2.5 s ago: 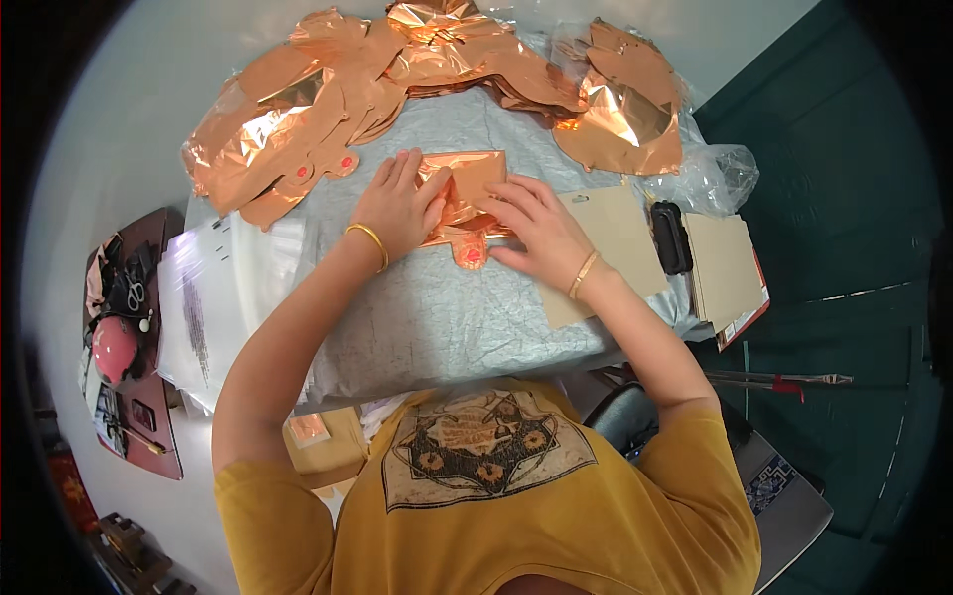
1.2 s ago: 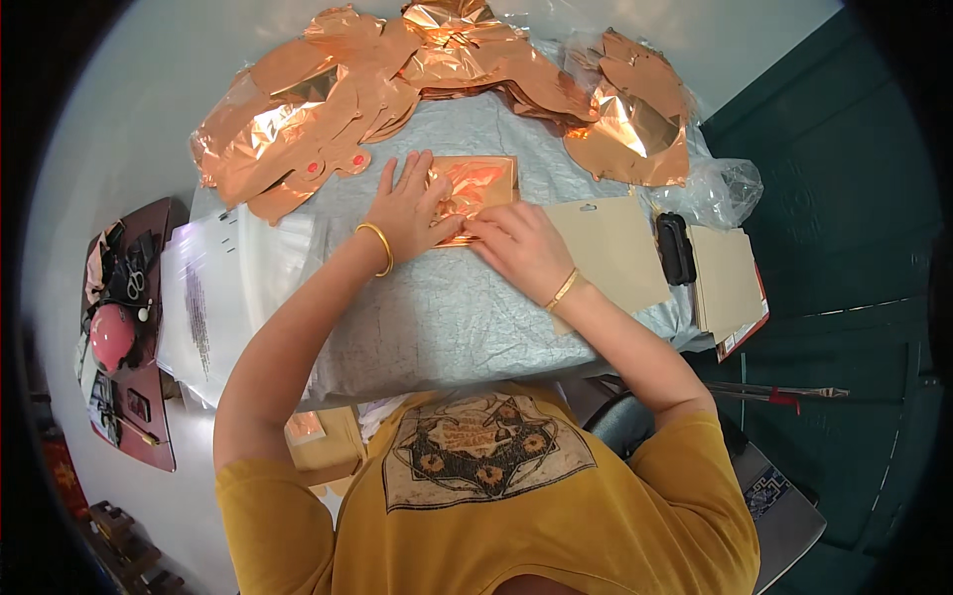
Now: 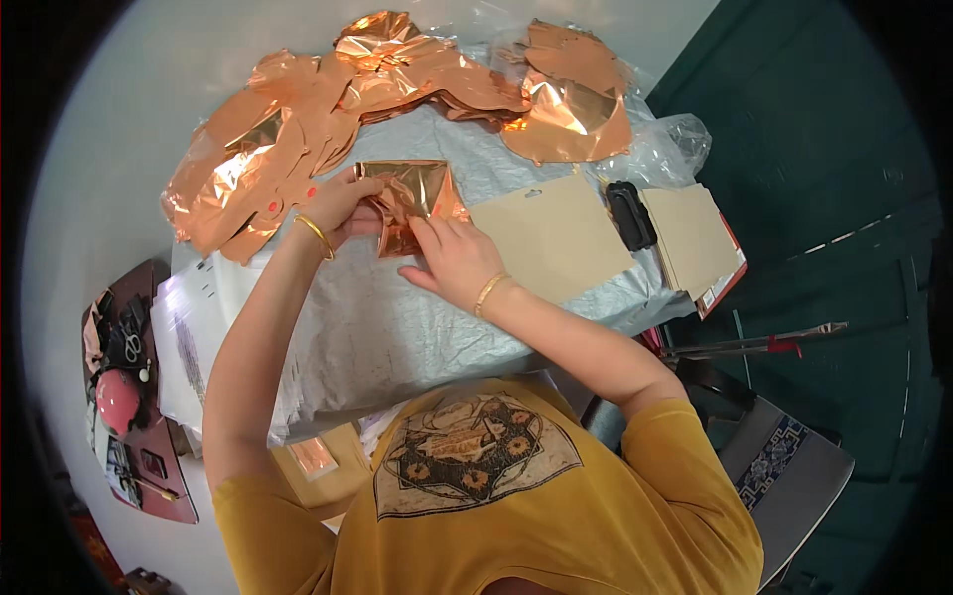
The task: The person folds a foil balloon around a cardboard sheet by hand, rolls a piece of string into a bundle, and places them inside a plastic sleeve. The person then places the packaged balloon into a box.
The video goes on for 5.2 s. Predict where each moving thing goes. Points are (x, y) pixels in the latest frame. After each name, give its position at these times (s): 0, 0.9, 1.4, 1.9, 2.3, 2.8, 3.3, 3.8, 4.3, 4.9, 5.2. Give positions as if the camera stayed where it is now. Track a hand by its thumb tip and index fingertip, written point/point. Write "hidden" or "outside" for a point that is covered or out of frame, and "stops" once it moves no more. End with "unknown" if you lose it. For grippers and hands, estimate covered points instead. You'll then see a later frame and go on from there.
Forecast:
folded copper foil balloon: (412, 205) (569, 242) (557, 240) (558, 240) (554, 241) (558, 243) (551, 236) (564, 238) (571, 236) (601, 226) (601, 247)
tan cardboard sheet: (546, 241) (546, 241) (546, 241) (546, 241) (546, 241) (559, 240) (550, 230) (549, 239) (555, 236) (591, 222) (593, 242)
clear plastic sleeve: (220, 345) (220, 345) (220, 345) (220, 345) (220, 345) (220, 345) (220, 345) (220, 345) (214, 351) (411, 250) (431, 250)
left hand: (383, 180)/(388, 178) (536, 268)/(532, 227) (566, 305)/(585, 254) stops
right hand: (412, 261)/(417, 229) (591, 262)/(586, 260) (583, 265)/(577, 264) (585, 265)/(572, 264) (606, 266)/(603, 262) (621, 264)/(620, 255) (589, 259)/(582, 254) (599, 259)/(597, 252) (609, 256)/(606, 249) (637, 255)/(636, 248) (639, 272)/(634, 261)

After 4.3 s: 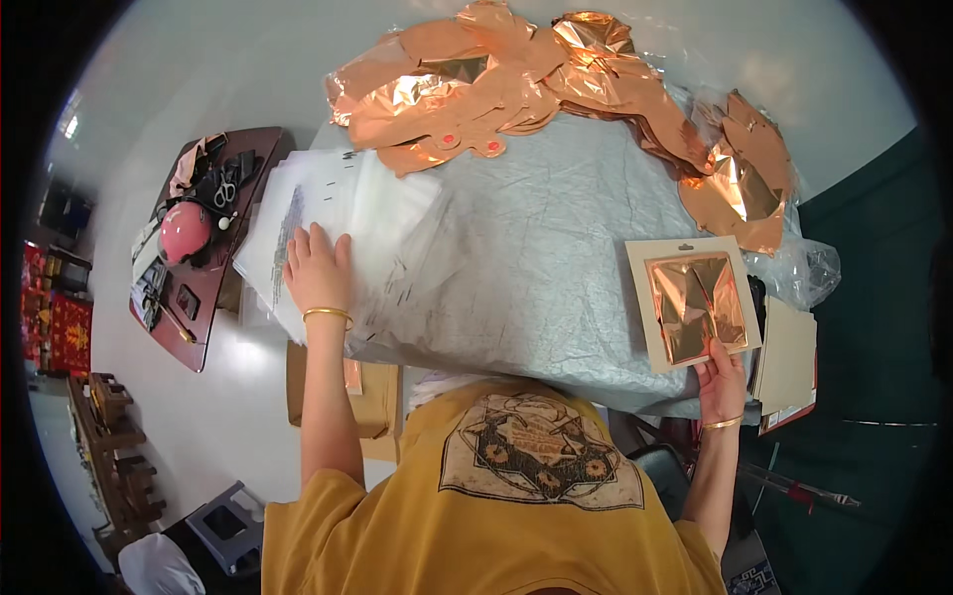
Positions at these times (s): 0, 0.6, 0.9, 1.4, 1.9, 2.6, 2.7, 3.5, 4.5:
folded copper foil balloon: (695, 306) (727, 312) (718, 330) (643, 362) (634, 368) (631, 345) stops
tan cardboard sheet: (692, 302) (726, 306) (717, 325) (638, 357) (630, 365) (629, 341) stops
clear plastic sleeve: (325, 238) (577, 250) (588, 258) (575, 253) (575, 256) (566, 259) (566, 259) (564, 256) (565, 265)
left hand: (340, 238)/(311, 224) (600, 269)/(602, 248) (595, 288)/(590, 260) (574, 289)/(570, 272) (575, 279)/(568, 276) (569, 303)/(572, 286) (569, 301)/(572, 286) (565, 303)/(563, 289) (560, 308)/(565, 302)
right hand: (718, 341)/(717, 333) (743, 353)/(745, 346) (737, 368)/(737, 356) (682, 381)/(673, 375) (674, 382)/(664, 375) (667, 359)/(660, 349) (667, 359)/(660, 350) (660, 349)/(653, 340) (659, 362)/(653, 354)

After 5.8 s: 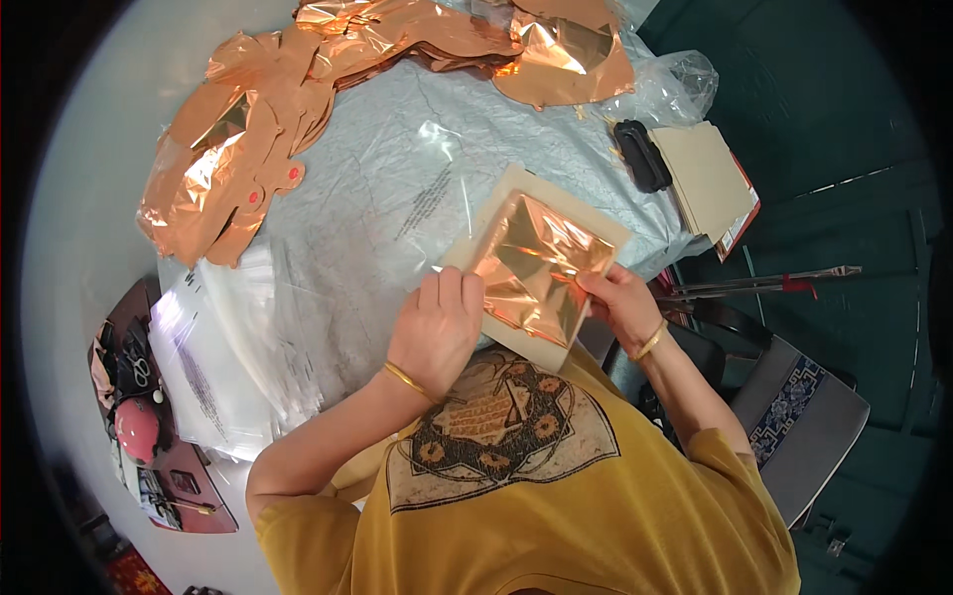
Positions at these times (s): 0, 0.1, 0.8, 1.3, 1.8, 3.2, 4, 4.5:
folded copper foil balloon: (538, 266) (530, 257) (482, 215) (461, 200) (458, 198) (440, 213) stops
tan cardboard sheet: (533, 265) (526, 255) (478, 215) (457, 202) (452, 201) (438, 217) stops
clear plastic sleeve: (444, 231) (441, 225) (410, 197) (405, 201) (406, 199) (426, 212) stops
white string: hidden hidden hidden hidden hidden hidden (537, 301) (391, 403)
left hand: (458, 307)/(462, 296) (458, 299)/(460, 288) (428, 217)/(402, 171) (444, 221)/(411, 169) (447, 225)/(408, 172) (422, 307)/(412, 270) (523, 300)/(563, 306) (364, 441)/(380, 440)
right hand: (581, 273)/(573, 270) (571, 264)/(561, 260) (524, 211)/(517, 209) (497, 197)/(491, 193) (492, 193)/(485, 188) (510, 336)/(509, 327) (545, 267)/(536, 267) (787, 40)/(780, 30)

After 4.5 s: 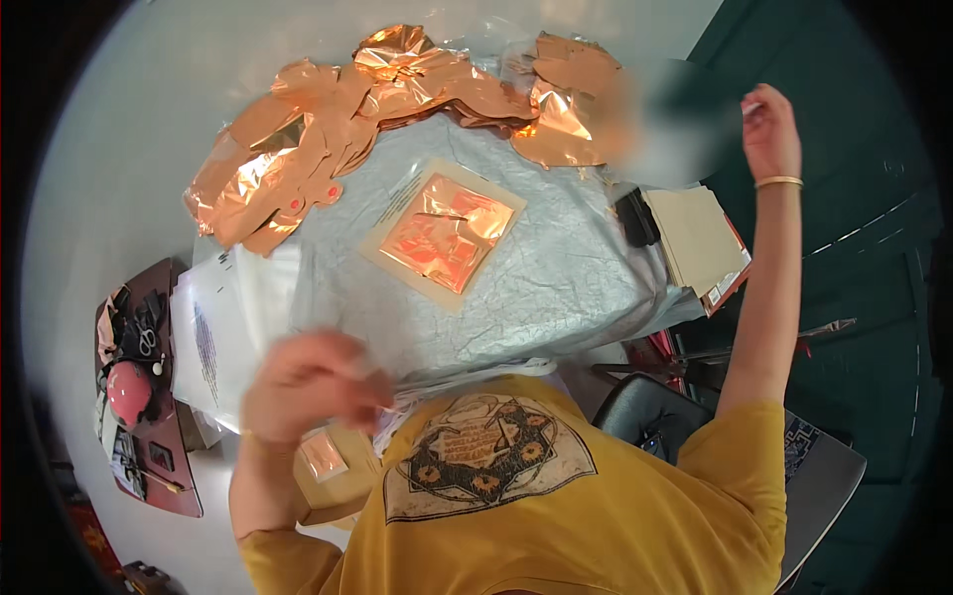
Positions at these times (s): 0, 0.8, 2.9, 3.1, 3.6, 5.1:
white string: (372, 372) (425, 98) (417, 158) (409, 159) (394, 155) (514, 217)
left hand: (341, 381)/(355, 391) (349, 33)/(345, 34) (392, 155)/(406, 155) (398, 162)/(396, 158) (405, 184)/(421, 190) (454, 278)/(434, 223)
right hand: (764, 90)/(759, 83) (441, 95)/(455, 136) (410, 135)/(399, 144) (418, 144)/(393, 152) (413, 145)/(401, 142) (521, 215)/(522, 211)

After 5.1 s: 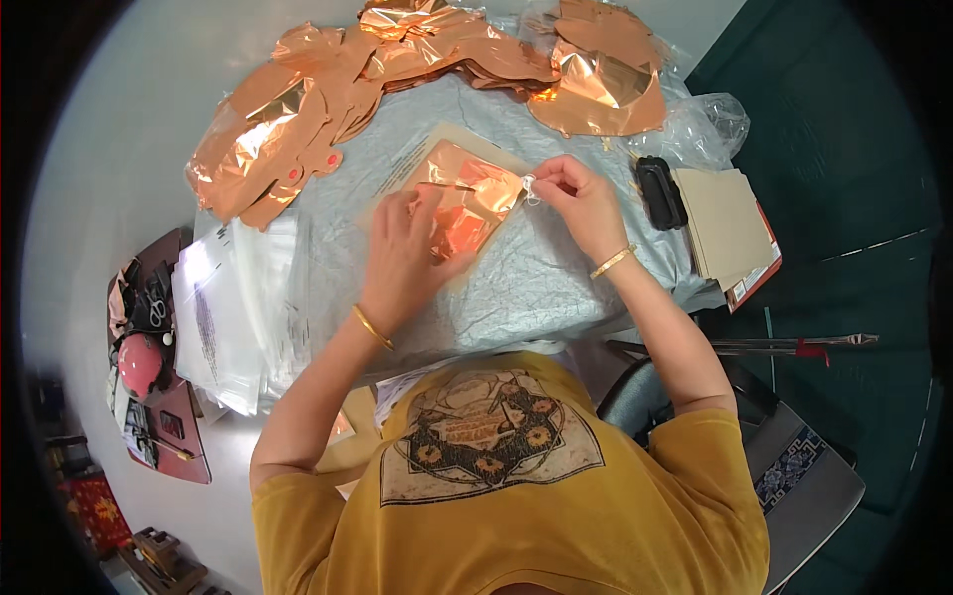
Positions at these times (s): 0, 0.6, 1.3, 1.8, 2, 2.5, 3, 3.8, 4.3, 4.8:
folded copper foil balloon: (454, 201) (451, 197) (448, 196) stops
white string: (529, 187) (516, 215) (476, 236) hidden hidden hidden hidden (510, 192) (510, 192) (516, 206)
left hand: (461, 252)/(438, 193) (469, 259)/(452, 223) (454, 244)/(447, 233) (453, 241)/(447, 231) (451, 243)/(446, 231) (448, 242)/(442, 226) (447, 241)/(441, 228) (447, 240)/(440, 230) (442, 235)/(432, 227) (456, 240)/(443, 227)
right hand: (536, 186)/(538, 182) (524, 215)/(525, 209) (493, 257)/(483, 244) (513, 228)/(504, 214) (512, 228)/(507, 211) (490, 242)/(498, 187) (505, 246)/(499, 203) (519, 235)/(522, 221) (471, 245)/(470, 221) (533, 211)/(531, 189)

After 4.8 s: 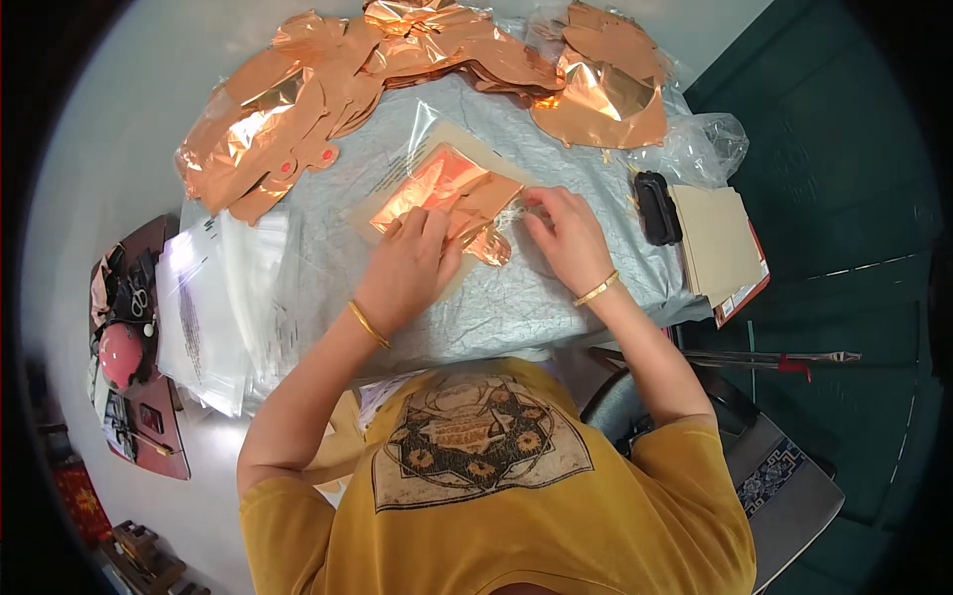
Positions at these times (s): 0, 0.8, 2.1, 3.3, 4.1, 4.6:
white string: (514, 213) hidden (501, 189) hidden hidden hidden
left hand: (452, 244)/(440, 231) (445, 247)/(440, 213) (448, 229)/(443, 219) (445, 230)/(442, 221) (476, 256)/(461, 234) (482, 277)/(467, 242)
right hand: (530, 219)/(530, 197) (490, 243)/(487, 205) (508, 215)/(505, 201) (494, 238)/(487, 194) (516, 225)/(508, 204) (523, 220)/(512, 204)

